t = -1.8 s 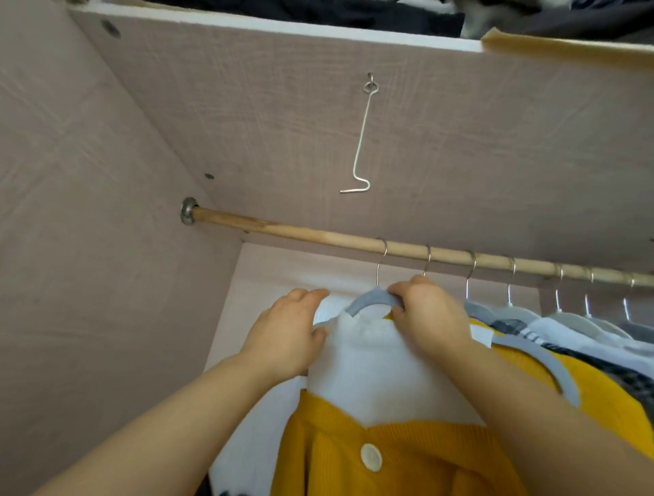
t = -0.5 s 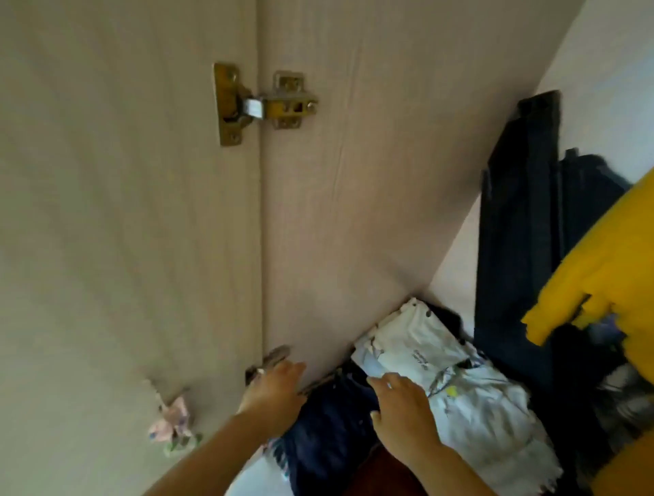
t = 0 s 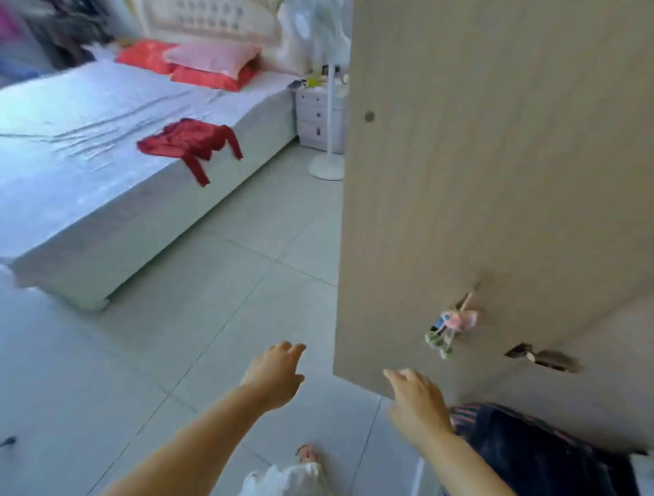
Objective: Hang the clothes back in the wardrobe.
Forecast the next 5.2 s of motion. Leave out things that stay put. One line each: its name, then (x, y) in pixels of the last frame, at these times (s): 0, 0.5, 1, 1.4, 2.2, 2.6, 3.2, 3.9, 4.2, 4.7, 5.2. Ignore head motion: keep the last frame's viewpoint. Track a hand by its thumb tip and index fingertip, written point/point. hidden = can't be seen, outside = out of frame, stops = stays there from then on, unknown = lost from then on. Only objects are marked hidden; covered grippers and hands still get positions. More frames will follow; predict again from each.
red ribbed sweater on a white hanger: (190, 141) (190, 141) (190, 141) (190, 141) (190, 141) (190, 141) (190, 141) (186, 153) (192, 163) (179, 139) (150, 107)
left hand: (304, 370)/(304, 338) (172, 321)/(167, 298) (138, 245)/(135, 232) (142, 184)/(139, 178) (140, 124)/(141, 122) (148, 112)/(146, 112) (140, 103)/(135, 105) (137, 119)/(131, 122) (141, 129)/(135, 133) (140, 104)/(134, 105) (121, 75)/(117, 69)
right hand: (391, 392)/(381, 359) (244, 302)/(238, 290) (199, 229)/(196, 218) (195, 171)/(190, 166) (180, 119)/(179, 116) (179, 104)/(177, 104) (166, 100)/(164, 101) (151, 119)/(149, 121) (153, 132)/(153, 133) (150, 109)/(147, 108) (123, 70)/(114, 65)

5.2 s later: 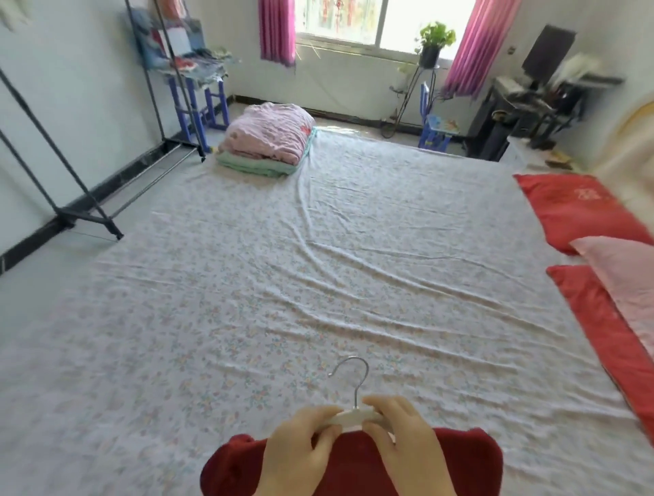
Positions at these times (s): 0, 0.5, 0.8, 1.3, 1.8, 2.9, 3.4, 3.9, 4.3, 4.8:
red ribbed sweater on a white hanger: (354, 470) outside outside hidden hidden hidden hidden hidden hidden hidden
left hand: (340, 432)/(348, 413) outside unknown
right hand: (360, 425)/(354, 398) outside unknown

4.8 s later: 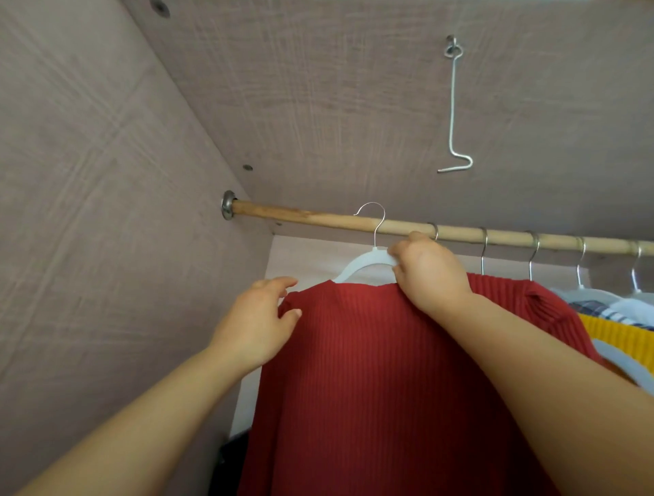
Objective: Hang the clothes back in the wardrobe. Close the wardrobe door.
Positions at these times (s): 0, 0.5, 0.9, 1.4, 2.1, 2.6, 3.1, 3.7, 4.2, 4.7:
red ribbed sweater on a white hanger: (383, 394) (391, 387) (392, 408) (378, 458) stops
left hand: (299, 302)/(297, 267) (286, 321)/(283, 286) (284, 339)/(285, 302) (282, 378)/(283, 337) unknown
right hand: (407, 261)/(401, 265) (411, 250)/(404, 256) (405, 277)/(405, 281) (389, 331)/(390, 291) outside unknown

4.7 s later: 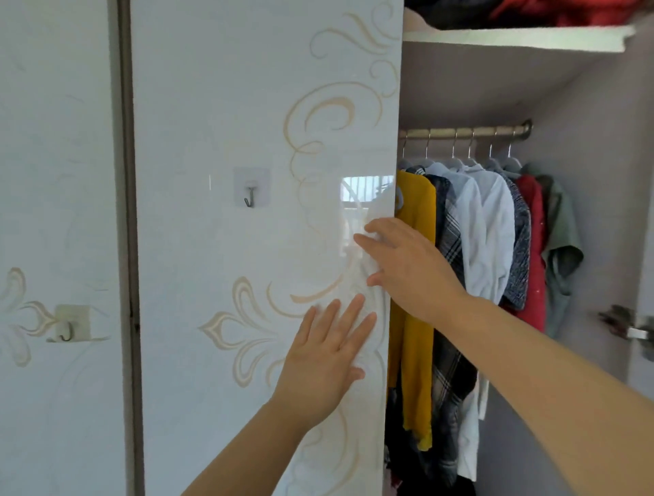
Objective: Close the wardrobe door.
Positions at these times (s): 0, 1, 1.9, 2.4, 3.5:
left white wardrobe door with gold swirls: (264, 245) (334, 246) stops
right white wardrobe door with gold swirls: hidden outside outside hidden (509, 242)
left hand: (360, 379)/(365, 318) (529, 362)/(536, 318) unknown
right hand: (374, 283)/(365, 239) (634, 336)/outside unknown

